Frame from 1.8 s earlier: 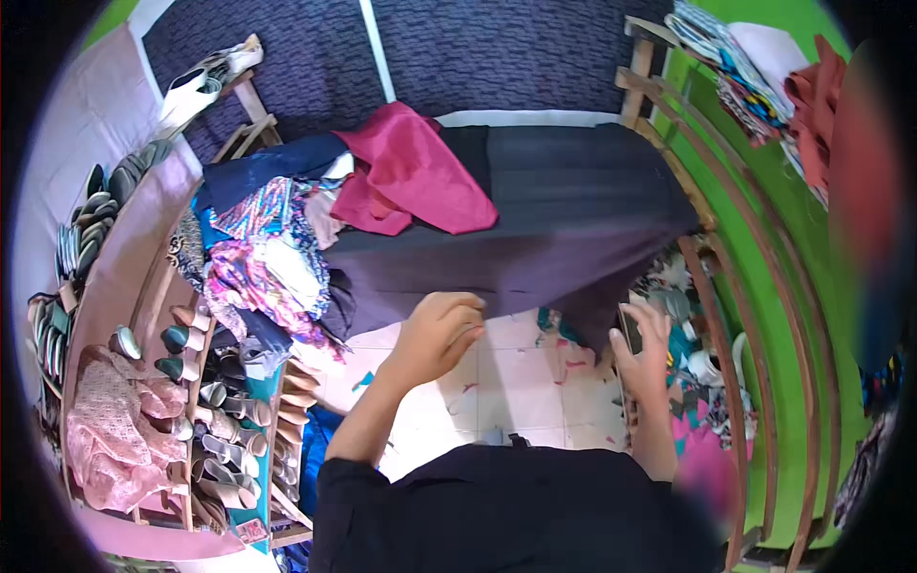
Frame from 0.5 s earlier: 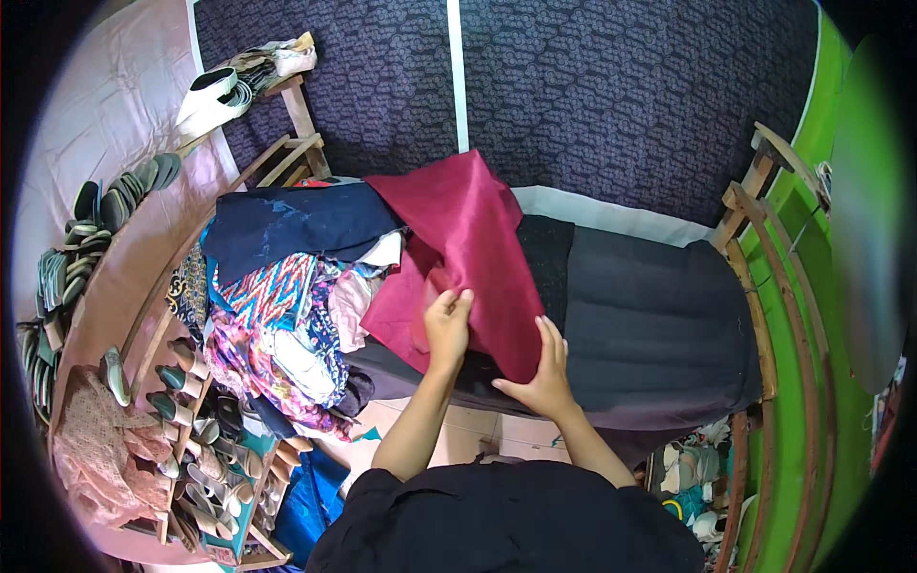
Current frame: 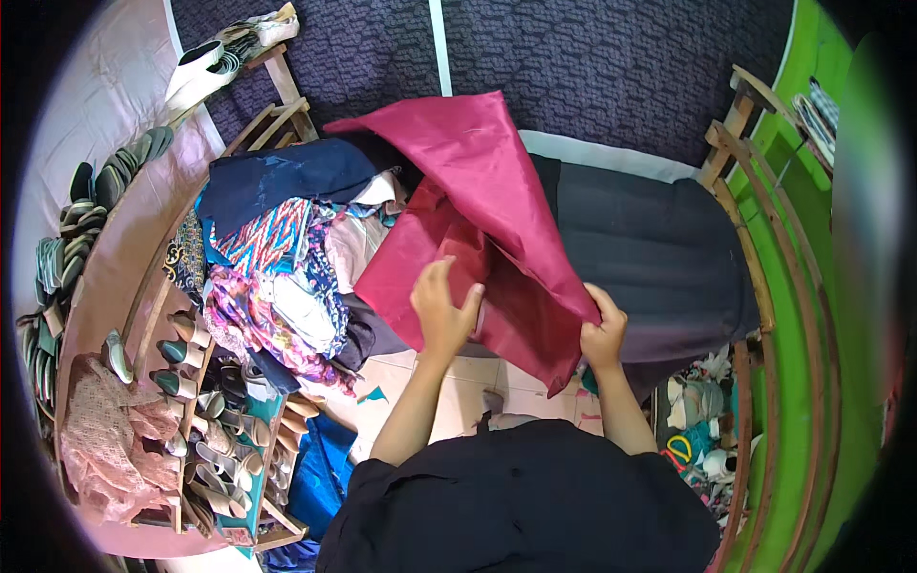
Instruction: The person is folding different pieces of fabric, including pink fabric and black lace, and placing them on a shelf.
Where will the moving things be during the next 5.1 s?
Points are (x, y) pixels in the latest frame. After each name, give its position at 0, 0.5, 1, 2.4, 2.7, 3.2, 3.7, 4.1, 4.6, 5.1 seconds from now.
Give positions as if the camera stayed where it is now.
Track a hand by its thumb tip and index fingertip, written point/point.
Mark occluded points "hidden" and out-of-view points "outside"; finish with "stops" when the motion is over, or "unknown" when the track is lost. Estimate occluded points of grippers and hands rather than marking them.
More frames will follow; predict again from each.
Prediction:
large pink fabric sheet: (473, 236) (498, 325) (549, 385) (705, 550) (700, 543) (657, 562) (590, 530) (599, 504) (599, 487) (576, 437)
left hand: (479, 288)/(449, 260) (517, 369)/(512, 347) (548, 406)/(561, 392) (678, 557)/(697, 547) (692, 560)/(705, 550) (675, 542)/(667, 535) (499, 506)/(486, 501) (507, 527)/(499, 497) (458, 516)/(451, 497) (378, 442)/(381, 426)
right hand: (589, 313)/(583, 283) (584, 446)/(582, 429) (641, 478)/(647, 462) (777, 527)/(787, 517) (777, 542)/(786, 536) (760, 508)/(768, 499) (650, 452)/(658, 442) (636, 395)/(643, 389) (679, 355)/(684, 350) (725, 312)/(730, 298)

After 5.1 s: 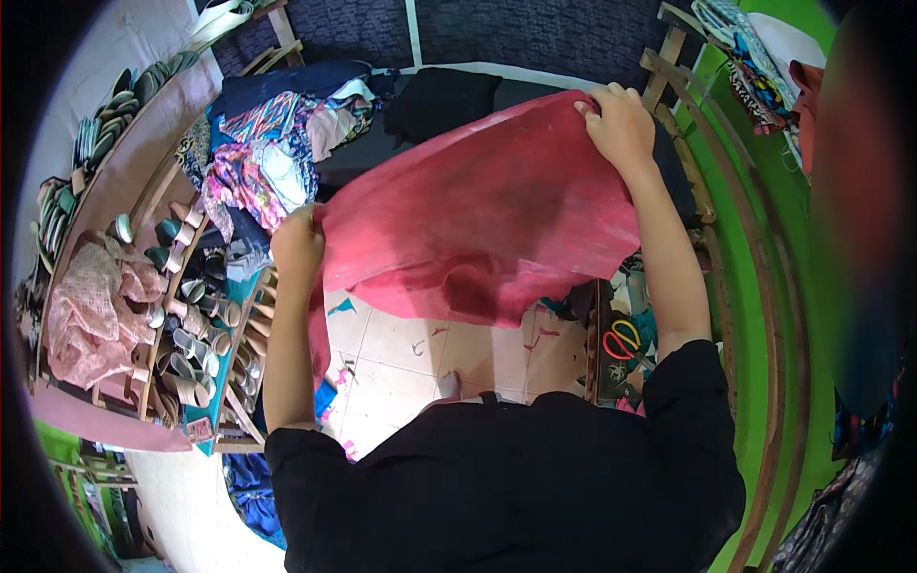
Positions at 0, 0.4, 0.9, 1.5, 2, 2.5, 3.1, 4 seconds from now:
large pink fabric sheet: (473, 218) (471, 193) (477, 122) (505, 41) (498, 69) (477, 82) (455, 142) (423, 144)
left hand: (315, 220)/(320, 208) (353, 123)/(359, 114) (385, 4)/(393, 2) outside (429, 1)/outside (403, 18)/outside (395, 184)/(364, 142) unknown
right hand: (580, 102)/(588, 98) (591, 89)/(588, 102) (615, 5)/(608, 3) outside (588, 6)/outside (610, 124)/(605, 97) (590, 180)/(591, 158) (429, 187)/(427, 150)

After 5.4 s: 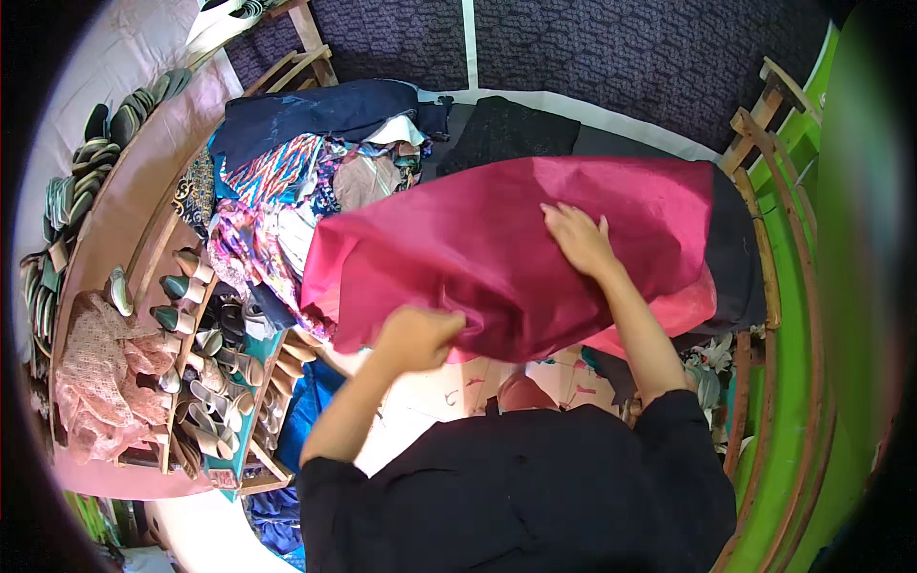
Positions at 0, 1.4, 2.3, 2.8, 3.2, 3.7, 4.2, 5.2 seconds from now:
large pink fabric sheet: (509, 255) (498, 289) (540, 250) (580, 244) (611, 174) (627, 95) (573, 137) (563, 171)
left hand: (447, 339)/(450, 330) (385, 391)/(387, 399) (385, 264)/(379, 249) (386, 256)/(381, 242) (416, 58)/(404, 59) outside (536, 67)/(534, 35) (498, 25)/(492, 28)
right hand: (546, 226)/(548, 207) (568, 260)/(578, 227) (604, 219)/(588, 181) (688, 147)/(685, 139) (806, 101)/(804, 87) (782, 58)/(779, 47) (683, 109)/(686, 90) (578, 293)/(586, 264)

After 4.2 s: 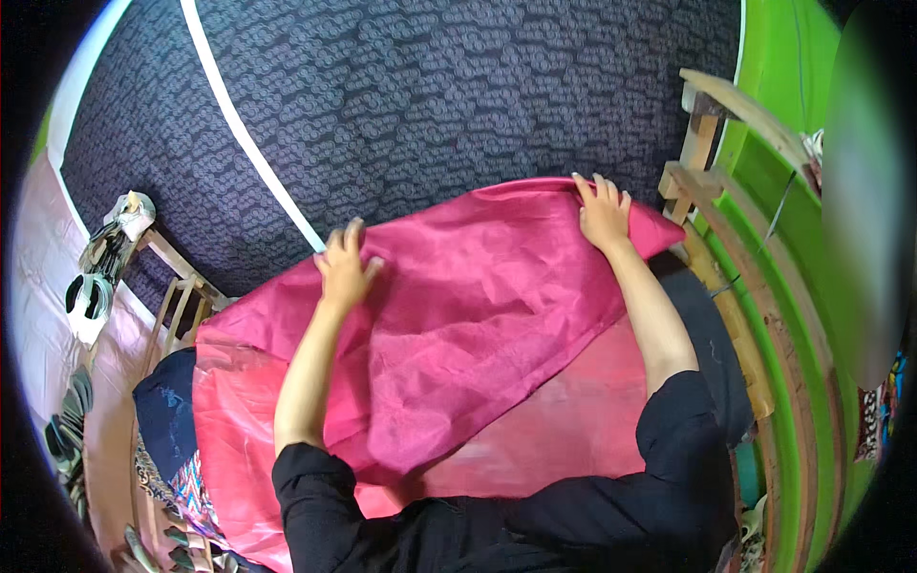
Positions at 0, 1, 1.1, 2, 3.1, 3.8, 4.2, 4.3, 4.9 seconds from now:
large pink fabric sheet: (451, 344) (427, 468) (425, 472) outside (478, 542) (494, 522) outside outside outside
left hand: (377, 262)/(357, 221) (247, 370)/(249, 364) (226, 374)/(228, 364) outside (438, 525)/(379, 512) (472, 487)/(466, 467) (462, 556)/(462, 554) outside outside
right hand: (587, 209)/(582, 180) (511, 516)/(511, 486) (512, 510)/(514, 482) outside (550, 547)/(544, 530) (527, 535)/(512, 516) outside outside outside

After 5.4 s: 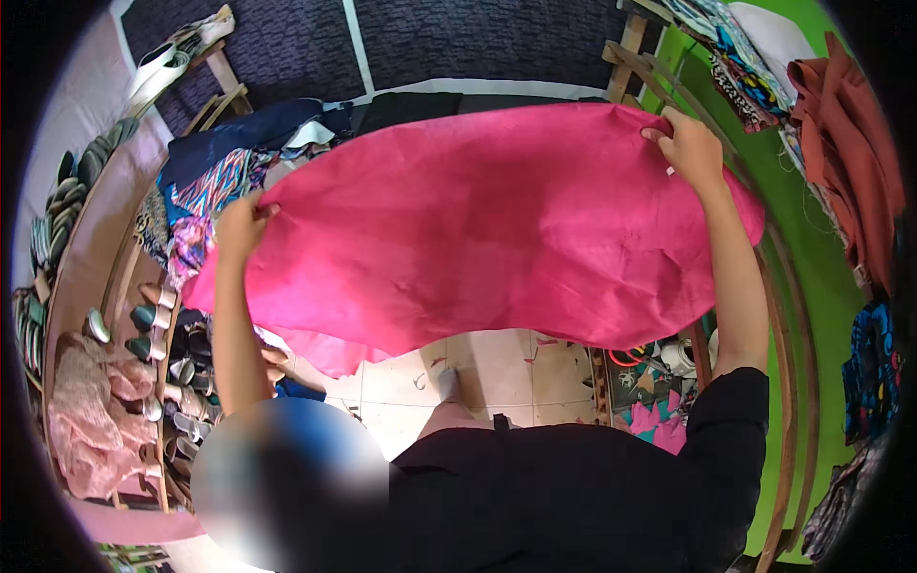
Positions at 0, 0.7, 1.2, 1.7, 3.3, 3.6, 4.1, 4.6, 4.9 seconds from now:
large pink fabric sheet: (473, 229) (448, 116) (468, 123) (451, 173) (432, 214) (406, 222) (417, 220) (400, 208) (402, 176)
left hand: (275, 208)/(264, 201) (288, 29)/(286, 23) (338, 40)/(337, 34) (367, 150)/(362, 137) (318, 311)/(316, 306) (264, 318)/(257, 311) (280, 315)/(249, 328) (347, 212)/(337, 185) (330, 179)/(316, 155)
right hand: (649, 134)/(668, 129) (666, 57)/(668, 46) (605, 66)/(605, 56) (547, 153)/(553, 142) (613, 309)/(601, 304) (567, 339)/(558, 340) (547, 342)/(548, 342) (558, 343)/(575, 356) (576, 226)/(601, 215)

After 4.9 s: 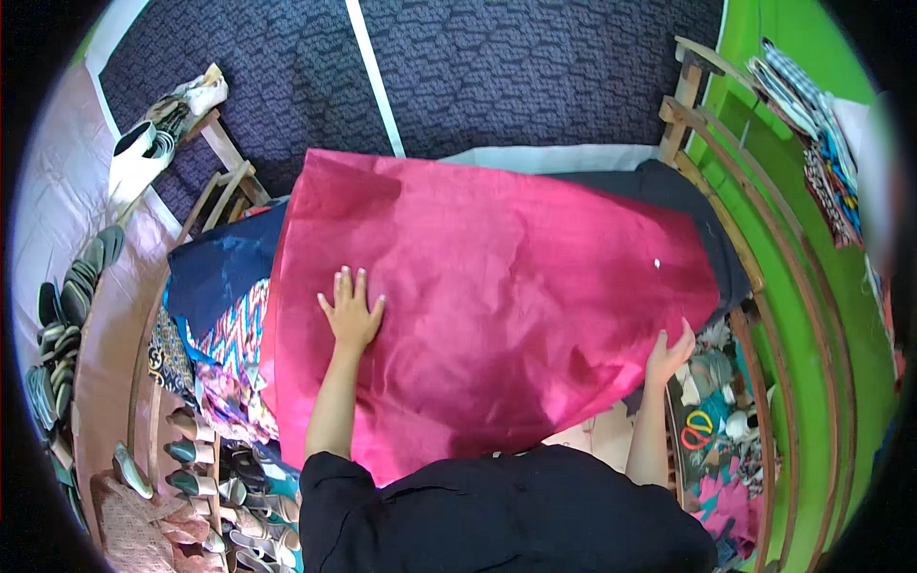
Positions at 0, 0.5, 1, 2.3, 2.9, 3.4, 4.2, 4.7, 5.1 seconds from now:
large pink fabric sheet: (480, 301) (491, 262) (501, 256) (474, 332) (513, 498) outside (594, 497) (621, 492) (609, 474)
left hand: (387, 301)/(364, 270) (293, 192)/(286, 201) (353, 173)/(357, 144) (294, 287)/(257, 289) (261, 485)/(249, 466) (360, 468)/(377, 458) (568, 363)/(543, 327) (626, 350)/(625, 350) (610, 336)/(591, 324)
right hand: (663, 335)/(688, 322) (681, 248)/(698, 250) (661, 236)/(674, 213) (774, 289)/(775, 287) (781, 365)/(781, 368) (701, 361)/(697, 370) (577, 373)/(580, 378) (637, 395)/(648, 384) (651, 524)/(649, 489)

